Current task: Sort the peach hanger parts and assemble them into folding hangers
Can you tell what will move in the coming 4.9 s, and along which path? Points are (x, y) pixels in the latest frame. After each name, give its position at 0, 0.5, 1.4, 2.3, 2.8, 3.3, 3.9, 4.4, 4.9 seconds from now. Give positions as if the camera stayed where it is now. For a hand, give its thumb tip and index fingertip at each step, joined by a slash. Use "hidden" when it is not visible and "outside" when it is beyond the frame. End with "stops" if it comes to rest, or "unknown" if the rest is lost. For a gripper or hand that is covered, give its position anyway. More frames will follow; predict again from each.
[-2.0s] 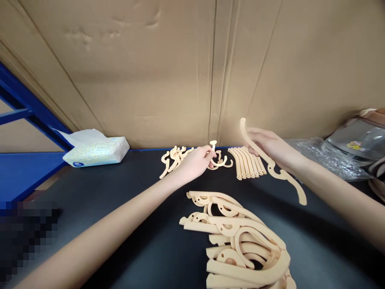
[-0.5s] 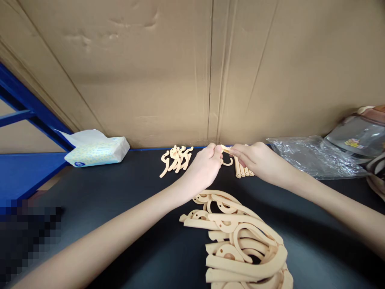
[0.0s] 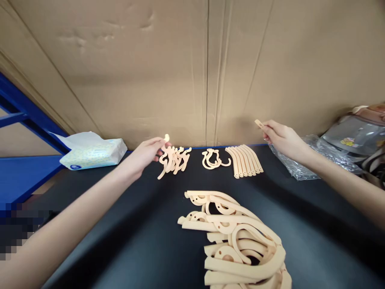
peach hanger arm: (266, 132) (265, 152) (257, 159) (255, 158) (255, 158) (255, 158) hidden hidden hidden
short peach hanger tip: (165, 144) (162, 166) (161, 167) (161, 167) (161, 167) (161, 167) (161, 167) (161, 167) hidden
peach folding hanger: (250, 246) (250, 246) (250, 246) (250, 246) (246, 234) (251, 226) (262, 209) (260, 202) (284, 182)
short peach hanger tip: hidden hidden hidden hidden hidden (225, 197) (214, 191) (205, 194) (176, 151)
peach hanger arm: hidden hidden hidden hidden (243, 206) (249, 199) (237, 165) (222, 163) (264, 145)
peach hanger hook: hidden hidden hidden hidden (235, 233) (240, 216) (239, 207) (259, 215) (319, 138)
left hand: (171, 143)/(172, 150) (167, 155)/(159, 158) (223, 168)/(230, 164) (219, 168)/(220, 174) (222, 186)/(225, 189) (224, 180)/(229, 192) (218, 158)/(222, 171) (211, 157)/(213, 177) (177, 140)/(180, 149)
right hand: (261, 128)/(260, 134) (270, 158)/(265, 156) (264, 168)/(256, 163) (241, 201)/(246, 208) (243, 214)/(241, 206) (249, 200)/(245, 202) (241, 171)/(237, 166) (225, 163)/(226, 173) (246, 131)/(236, 135)

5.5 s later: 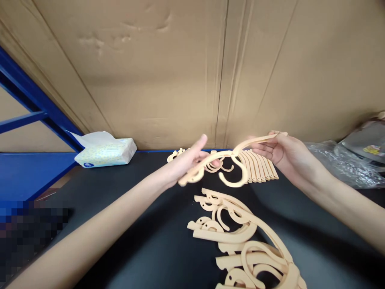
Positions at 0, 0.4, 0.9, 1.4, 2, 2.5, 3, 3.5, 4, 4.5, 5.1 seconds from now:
peach folding hanger: (220, 157) (209, 151) (208, 181) (207, 177) (211, 178) (243, 156) (257, 160) (289, 155) (262, 134) (241, 155) (266, 155)
peach hanger arm: (259, 140) (239, 153) (239, 163) (274, 157) (275, 164) stops
peach hanger hook: (236, 177) (217, 162) (219, 183) hidden hidden (213, 167) (229, 175) (218, 157) hidden hidden hidden
left hand: (206, 138)/(218, 164) (222, 162)/(220, 152) (230, 171)/(231, 184) (223, 154)/(218, 174) (212, 154)/(210, 163) (218, 151)/(221, 162) (229, 161)/(228, 179) (222, 157)/(219, 154) (232, 138)/(240, 154) (228, 154)/(228, 160) (233, 150)/(231, 165)
right hand: (264, 137)/(270, 138) (241, 158)/(245, 155) (243, 167)/(238, 167) (268, 146)/(271, 150) (263, 147)/(267, 150) (239, 158)/(239, 165) (248, 156)/(249, 162) (263, 135)/(264, 140) (267, 135)/(277, 134) (251, 158)/(249, 161) (256, 142)/(256, 156)

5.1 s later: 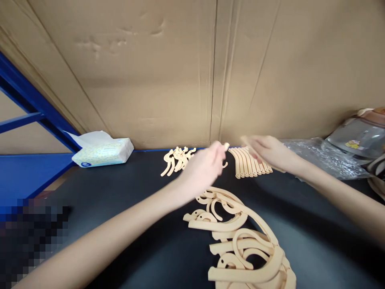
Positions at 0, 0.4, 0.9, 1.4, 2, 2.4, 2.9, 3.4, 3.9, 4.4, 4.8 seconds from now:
peach folding hanger: (256, 151) (273, 146) (271, 159) (271, 158) hidden hidden hidden (262, 160) hidden hidden hidden
peach folding hanger: (256, 223) (256, 223) (256, 223) (256, 223) (256, 223) (256, 223) (255, 224) (254, 230) (257, 205) (271, 198) (299, 182)
short peach hanger tip: hidden hidden hidden hidden hidden hidden hidden hidden (223, 193) (209, 200) (201, 181)
peach hanger arm: hidden hidden hidden hidden hidden hidden hidden (239, 201) (236, 173) (227, 167) (244, 160)
peach hanger hook: hidden hidden hidden hidden hidden hidden hidden (235, 235) (234, 213) (248, 207) (281, 181)
left hand: (224, 146)/(223, 160) (172, 146)/(172, 150) (174, 147)/(171, 149) (194, 160)/(191, 163) (203, 188)/(203, 183) (203, 195)/(204, 186) (203, 198)/(204, 191) (216, 191)/(212, 185) (215, 166)/(213, 183) (209, 166)/(204, 182) (205, 155)/(199, 167)
right hand: (246, 139)/(247, 152) (278, 148)/(276, 146) (283, 167)/(269, 163) (271, 157)/(270, 157) (239, 157)/(237, 158) (237, 158)/(236, 158) (232, 160)/(238, 162) (239, 206)/(259, 203) (228, 174)/(243, 182) (226, 165)/(235, 176) (233, 155)/(240, 167)

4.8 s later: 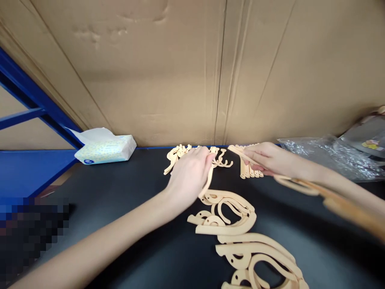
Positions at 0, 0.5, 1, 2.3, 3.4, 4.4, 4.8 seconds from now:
peach folding hanger: (313, 186) (265, 179) (211, 146) (201, 160) (235, 162) (253, 149) (280, 148)
peach hanger arm: (253, 161) (263, 150) (242, 138) (260, 151) hidden hidden hidden
peach hanger hook: (295, 185) (328, 158) (222, 152) hidden (216, 161) (224, 160) (227, 149)
left hand: (210, 154)/(204, 167) (202, 138)/(202, 144) (226, 154)/(227, 155) (215, 136)/(214, 158) (216, 148)/(219, 155) (225, 148)/(221, 164) (227, 154)/(227, 158)
right hand: (241, 155)/(248, 168) (256, 133)/(257, 139) (250, 144)/(253, 134) (250, 144)/(250, 142) (230, 152)/(236, 166) (256, 147)/(244, 148) (257, 130)/(252, 137)

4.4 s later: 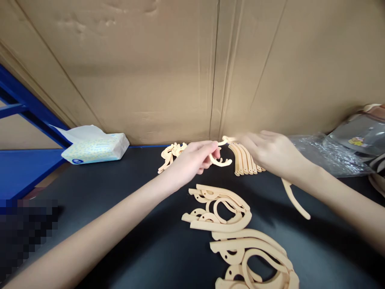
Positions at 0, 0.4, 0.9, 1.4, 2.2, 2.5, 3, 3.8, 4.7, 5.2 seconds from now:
peach folding hanger: (247, 146) (273, 145) (254, 125) (236, 138) (256, 148) (271, 136) (253, 158) (252, 158) hidden hidden
peach folding hanger: (223, 208) (223, 208) (223, 208) (223, 208) (223, 208) (223, 208) (223, 208) (226, 209) (246, 189) (284, 196)
peach hanger hook: (218, 157) (221, 147) (217, 152) (214, 156) stops
short peach hanger tip: hidden hidden hidden hidden hidden hidden hidden hidden (217, 176) (215, 189)
peach hanger arm: hidden hidden hidden hidden hidden hidden hidden (225, 193) (231, 151) (232, 153)
left hand: (219, 145)/(215, 162) (221, 152)/(222, 156) (221, 137)/(232, 158) (202, 139)/(216, 146) (209, 144)/(210, 156) (172, 138)/(172, 142) (184, 150)/(180, 150) (205, 194)/(203, 193) (222, 146)/(217, 162) (220, 156)/(214, 173)
right hand: (250, 144)/(239, 145) (250, 128)/(246, 134) (267, 121)/(277, 117) (246, 141)/(240, 135) (245, 137)/(245, 148) (263, 135)/(260, 132) (257, 162)/(249, 160) (256, 167)/(246, 161) (232, 154)/(225, 150) (243, 155)/(235, 159)

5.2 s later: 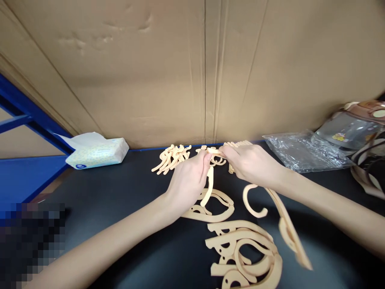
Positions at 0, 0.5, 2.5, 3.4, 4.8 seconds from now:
peach folding hanger: (265, 189) (289, 164) (199, 163) (208, 168) (246, 133)
short peach hanger tip: (208, 186) (177, 147) hidden hidden hidden
peach hanger arm: (223, 153) (265, 136) (244, 141) hidden hidden
left hand: (211, 157)/(206, 172) (177, 140)/(173, 147) (208, 156)/(204, 169) (208, 150)/(205, 159) (213, 141)/(215, 154)
right hand: (233, 154)/(226, 159) (252, 121)/(248, 124) (236, 137)/(236, 144) (222, 151)/(227, 162) (250, 127)/(257, 123)

